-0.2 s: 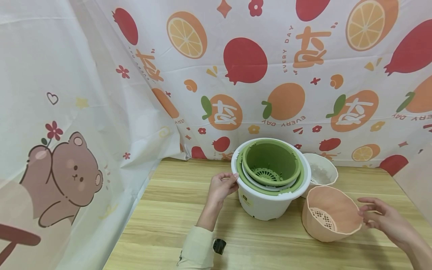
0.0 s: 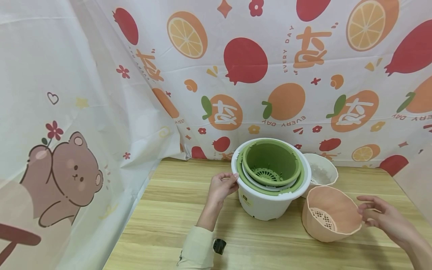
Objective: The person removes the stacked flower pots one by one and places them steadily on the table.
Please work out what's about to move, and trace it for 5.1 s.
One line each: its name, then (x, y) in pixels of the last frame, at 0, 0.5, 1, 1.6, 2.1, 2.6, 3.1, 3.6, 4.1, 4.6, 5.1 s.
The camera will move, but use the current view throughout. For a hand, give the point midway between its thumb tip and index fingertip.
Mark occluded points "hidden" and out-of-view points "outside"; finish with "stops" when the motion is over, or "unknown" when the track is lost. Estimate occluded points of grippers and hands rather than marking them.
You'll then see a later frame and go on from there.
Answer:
right hand: (349, 206) (339, 197) (326, 188) (313, 178) (303, 172) (296, 169) (291, 165) (288, 165) (285, 168) stops

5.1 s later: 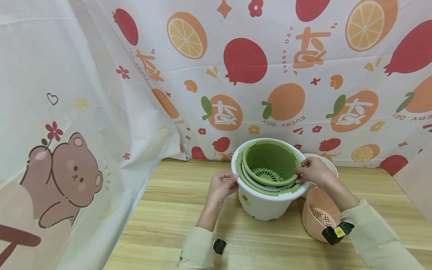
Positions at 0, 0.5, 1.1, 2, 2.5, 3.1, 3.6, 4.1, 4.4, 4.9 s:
small green flower pot: (271, 163) (272, 163) (271, 163) (272, 163) (273, 160) (274, 158) (274, 158) (276, 155) (278, 153) (286, 148)
right hand: (285, 171) (286, 171) (286, 169) (287, 167) (289, 163) (290, 163) (290, 162) (294, 158) (297, 155) (307, 148)

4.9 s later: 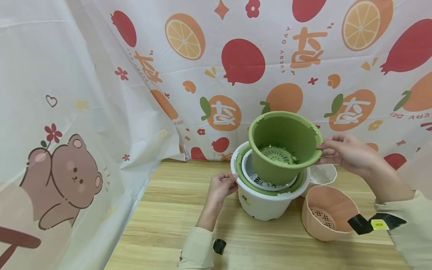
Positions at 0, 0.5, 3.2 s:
small green flower pot: (284, 147) (298, 143) hidden
right hand: (306, 147) (323, 142) unknown

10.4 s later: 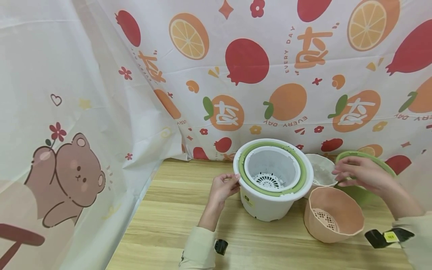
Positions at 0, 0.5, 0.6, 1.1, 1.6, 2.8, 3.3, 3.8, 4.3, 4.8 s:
right hand: (325, 167) (315, 165) (313, 165) (301, 167) (297, 164) (288, 162) (285, 163) (283, 166) stops

